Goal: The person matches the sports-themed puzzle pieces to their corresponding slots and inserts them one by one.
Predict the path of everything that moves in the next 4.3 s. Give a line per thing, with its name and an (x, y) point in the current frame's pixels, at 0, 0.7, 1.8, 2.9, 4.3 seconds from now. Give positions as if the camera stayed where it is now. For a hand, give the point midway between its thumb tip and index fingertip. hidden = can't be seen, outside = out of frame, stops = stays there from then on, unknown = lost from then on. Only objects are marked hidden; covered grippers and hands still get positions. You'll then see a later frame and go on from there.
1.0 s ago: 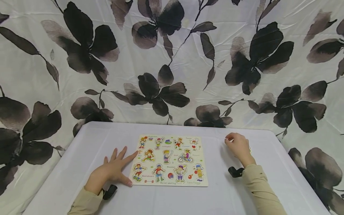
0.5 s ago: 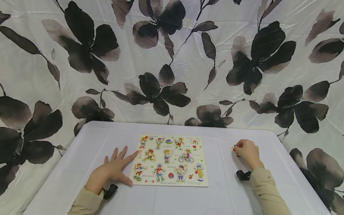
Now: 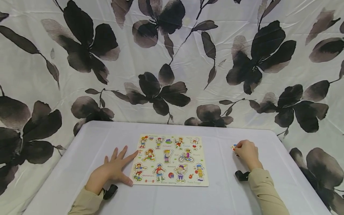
table tennis player puzzle piece: (235, 149) (235, 149) (223, 147) (201, 165) (200, 171)
right hand: (231, 149) (230, 149) (218, 146) (197, 162) (194, 169)

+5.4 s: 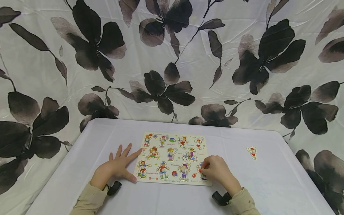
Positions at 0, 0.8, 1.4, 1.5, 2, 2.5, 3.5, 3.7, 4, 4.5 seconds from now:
red-and-white racket player puzzle piece: (253, 153) (253, 153) (253, 153) (253, 153) (253, 153) (252, 152) (252, 152) (251, 152) (250, 151) (244, 144)
right hand: (197, 169) (206, 156) (225, 148) (230, 147) (245, 147) (248, 149) (248, 151) (248, 150) (246, 149) (240, 142)

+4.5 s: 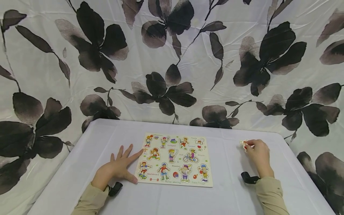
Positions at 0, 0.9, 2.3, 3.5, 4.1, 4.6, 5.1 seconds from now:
red-and-white racket player puzzle piece: (245, 146) (226, 138) (203, 139) (200, 144) stops
right hand: (241, 143) (221, 135) (199, 136) (194, 141) stops

